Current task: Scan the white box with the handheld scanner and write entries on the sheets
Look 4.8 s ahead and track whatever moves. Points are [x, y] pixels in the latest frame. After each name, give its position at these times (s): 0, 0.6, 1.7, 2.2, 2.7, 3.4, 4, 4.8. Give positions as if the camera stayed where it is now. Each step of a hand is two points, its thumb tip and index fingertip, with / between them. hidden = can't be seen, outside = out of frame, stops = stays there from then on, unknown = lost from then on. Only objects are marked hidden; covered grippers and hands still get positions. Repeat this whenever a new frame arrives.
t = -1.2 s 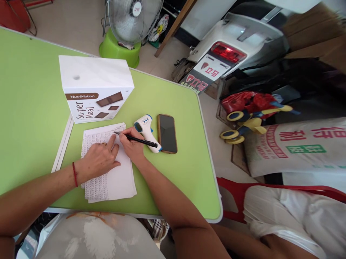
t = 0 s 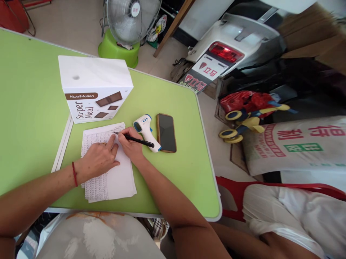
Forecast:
white NutriMotion Super Meal box: [95, 90] [95, 90] [95, 90] [95, 90] [95, 90] [95, 90] [95, 90] [104, 106]
white and blue handheld scanner: [146, 132] [146, 132] [146, 132] [146, 132] [146, 132] [146, 132] [143, 126] [123, 145]
black pen: [134, 139] [135, 139] [136, 139] [136, 139] [137, 139] [140, 141] [122, 149] [122, 149]
left hand: [117, 163]/[114, 146] [116, 162]/[113, 147] [116, 162]/[113, 148] [116, 162]/[113, 148] [116, 162]/[113, 148] [116, 161]/[113, 148] [90, 112]/[48, 82] [95, 121]/[85, 109]
right hand: [120, 134]/[121, 137] [121, 134]/[122, 138] [122, 134]/[123, 138] [122, 134]/[123, 138] [123, 133]/[124, 137] [128, 130]/[126, 131] [140, 133]/[145, 122] [114, 156]/[115, 150]

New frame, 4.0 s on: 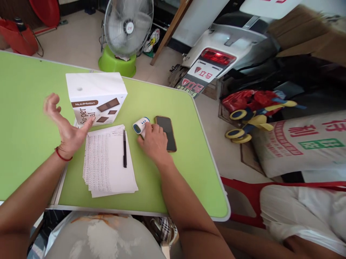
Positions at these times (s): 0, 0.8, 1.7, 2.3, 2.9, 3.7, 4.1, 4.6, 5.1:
white NutriMotion Super Meal box: [96, 100] [106, 112] [108, 112] [108, 111] [107, 110] [103, 103] stops
white and blue handheld scanner: [143, 129] [123, 144] [119, 146] [118, 146] [142, 127] [143, 132] stops
black pen: [124, 148] [124, 148] [124, 148] [124, 148] [124, 148] [126, 151] [131, 145] [135, 141] [138, 137]
left hand: [94, 117]/[60, 95] [98, 125]/[89, 116] [100, 123]/[90, 117] [101, 123]/[91, 117] [98, 126]/[89, 112] [96, 122]/[86, 107] [109, 142]/[108, 140] [115, 157]/[118, 145] [115, 157]/[118, 145]
right hand: [141, 135]/[144, 125] [116, 154]/[116, 150] [111, 151]/[110, 149] [110, 152]/[110, 149] [135, 132]/[139, 133] [123, 142]/[122, 136] [131, 136]/[122, 130] unknown

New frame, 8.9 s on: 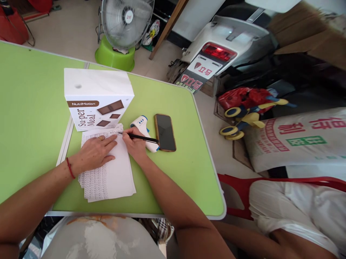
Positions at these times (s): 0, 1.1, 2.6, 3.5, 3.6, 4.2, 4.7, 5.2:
white NutriMotion Super Meal box: [98, 100] [98, 100] [98, 106] [107, 113] [107, 113] [107, 113] [101, 103] [95, 99]
white and blue handheld scanner: [143, 132] [143, 132] hidden [119, 153] [119, 154] [118, 153] [144, 128] [143, 125]
black pen: [138, 137] [143, 137] hidden [138, 151] stops
left hand: [112, 156]/[115, 144] [112, 156]/[114, 144] [91, 122]/[82, 109] [99, 123]/[88, 116] [99, 123]/[88, 116] [99, 123]/[89, 115] [93, 122]/[80, 103] [89, 118]/[77, 97]

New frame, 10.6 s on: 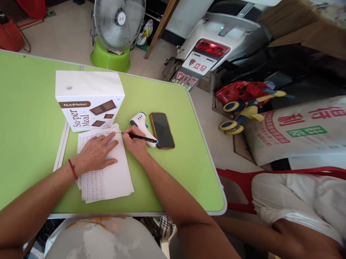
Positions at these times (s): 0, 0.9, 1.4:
black pen: [138, 137] [138, 137] [127, 147]
left hand: [115, 159]/[115, 143] [115, 159]/[116, 143] [89, 129]/[77, 128]

